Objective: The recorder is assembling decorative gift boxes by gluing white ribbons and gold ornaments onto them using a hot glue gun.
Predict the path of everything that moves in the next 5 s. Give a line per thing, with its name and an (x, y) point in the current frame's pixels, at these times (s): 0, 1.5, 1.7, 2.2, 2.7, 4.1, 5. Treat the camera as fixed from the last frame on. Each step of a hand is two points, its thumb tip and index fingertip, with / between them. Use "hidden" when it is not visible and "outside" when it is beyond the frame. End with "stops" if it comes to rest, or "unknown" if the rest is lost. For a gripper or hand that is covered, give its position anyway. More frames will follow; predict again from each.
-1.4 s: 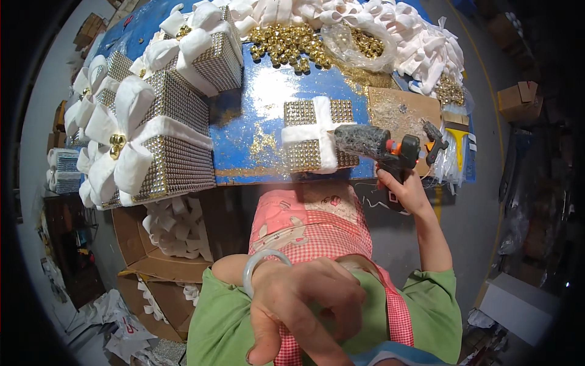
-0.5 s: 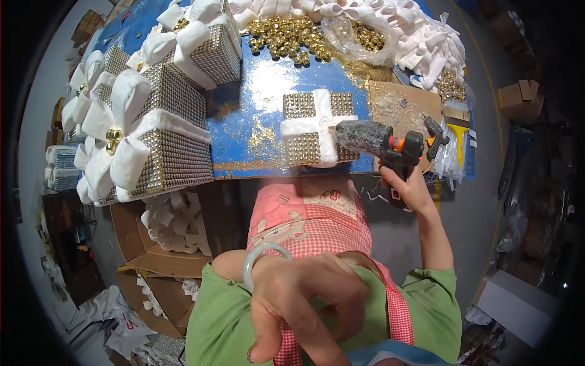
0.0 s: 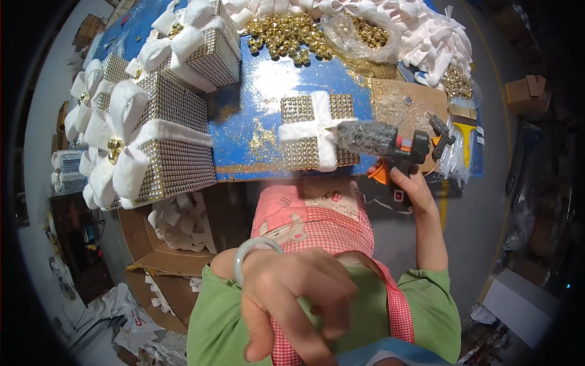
large black hot glue gun with orange trigger: (386, 145) (396, 150) (408, 154) (423, 123) (415, 120) (405, 133) (410, 131)
white ribbon bow: hidden outside outside (331, 20) (245, 57) (328, 125) (325, 127)
left hand: (245, 364)/(319, 362) (329, 14)/(320, 3) (328, 1)/outside (314, 24)/(320, 18) (261, 53)/(257, 49) (302, 140)/(306, 132) (303, 150)/(301, 127)
right hand: (391, 169)/(381, 157) (399, 174)/(389, 164) (408, 175)/(395, 168) (415, 135)/(401, 127) (402, 142)/(393, 129) (380, 153)/(374, 145) (382, 152)/(378, 142)

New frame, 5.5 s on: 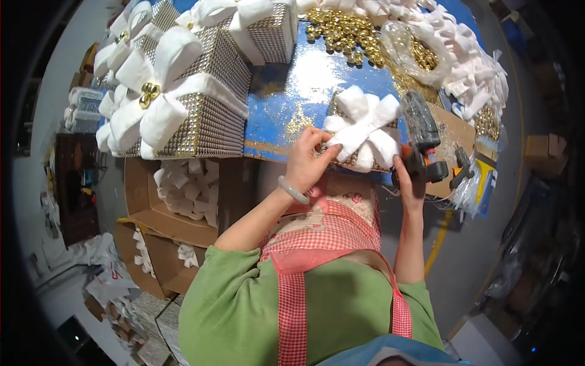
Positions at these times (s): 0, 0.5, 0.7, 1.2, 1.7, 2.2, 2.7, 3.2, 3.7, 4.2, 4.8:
large black hot glue gun with orange trigger: (421, 139) (428, 139) (452, 162) (454, 180) (458, 174) (465, 186) (445, 177) (446, 168) (446, 162) (443, 152) (421, 151)
white ribbon bow: (364, 127) (366, 121) (366, 124) (366, 130) (366, 130) (366, 130) (377, 127) (372, 123) (366, 121) (366, 125) (366, 129)
left hand: (339, 149)/(331, 142) (362, 144)/(366, 119) (366, 156)/(371, 127) outside (268, 4)/(247, 1) (354, 28)/(353, 16) (364, 129)/(371, 121) (364, 138)/(368, 130) (334, 154)/(333, 134) (328, 144)/(329, 140) (335, 153)/(328, 154)
right hand: (397, 158)/(401, 149) (400, 158)/(404, 153) (420, 168)/(416, 159) (425, 184)/(421, 175) (432, 178)/(428, 170) (440, 184)/(437, 176) (420, 186)/(413, 180) (431, 185)/(425, 175) (445, 186)/(433, 175) (441, 178)/(424, 160) (409, 171)/(403, 158)

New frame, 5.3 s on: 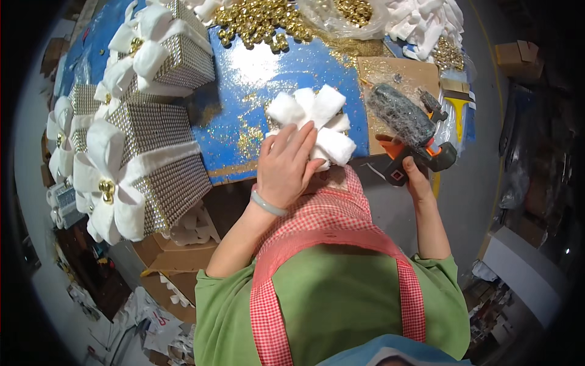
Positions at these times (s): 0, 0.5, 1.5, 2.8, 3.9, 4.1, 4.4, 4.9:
large black hot glue gun with orange trigger: (411, 128) (413, 125) (367, 137) (406, 126) (398, 127) stops
small gold bell cluster: hidden hidden hidden hidden (456, 66) (454, 79) (405, 105) (324, 170)
left hand: (316, 159)/(314, 133) (320, 161)/(311, 131) (286, 161)/(278, 148) (261, 155)/(262, 145) (231, 165)/(232, 156) (227, 158)/(227, 148) (319, 144)/(324, 127) (316, 171)/(323, 160)
right hand: (406, 161)/(389, 137) (407, 155)/(394, 142) (382, 162)/(383, 129) (408, 128)/(394, 129) (452, 66)/(455, 66) (456, 75)/(455, 79) (423, 105)/(412, 109) (337, 166)/(331, 164)

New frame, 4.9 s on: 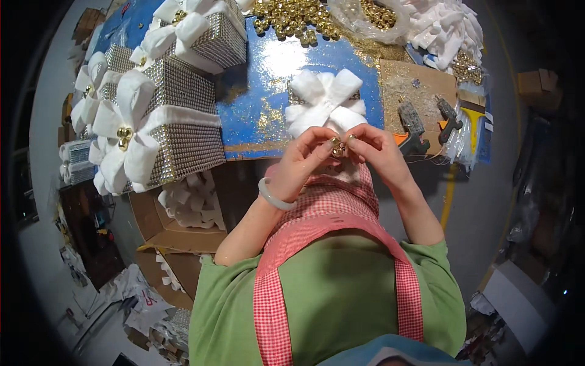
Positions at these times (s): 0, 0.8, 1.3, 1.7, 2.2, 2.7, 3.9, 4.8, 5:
small gold bell cluster: (337, 145) (332, 148) (322, 136) (312, 132) (314, 136) (313, 136) (324, 97) (326, 105) (327, 105)
left hand: (330, 143)/(338, 137) (336, 155)/(332, 143) (319, 137)/(319, 132) (305, 128)/(313, 123) (309, 132)/(315, 124) (306, 131)/(309, 122) (322, 101)/(321, 94) stops
right hand: (350, 143)/(344, 142) (347, 160)/(346, 148) (335, 147)/(330, 133) (330, 137)/(321, 122) (332, 138)/(322, 121) (326, 136)/(319, 122) (336, 107)/(334, 99) (337, 111)/(338, 101) (339, 111)/(340, 101)

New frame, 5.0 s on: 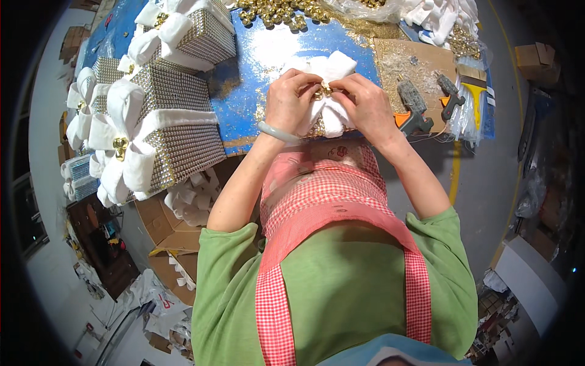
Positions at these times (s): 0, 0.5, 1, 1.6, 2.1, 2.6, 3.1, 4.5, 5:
left hand: (315, 85)/(317, 79) (317, 98)/(310, 90) (318, 97)/(315, 92) (312, 92)/(310, 84) (317, 97)/(318, 84) (319, 97)/(318, 87) unknown

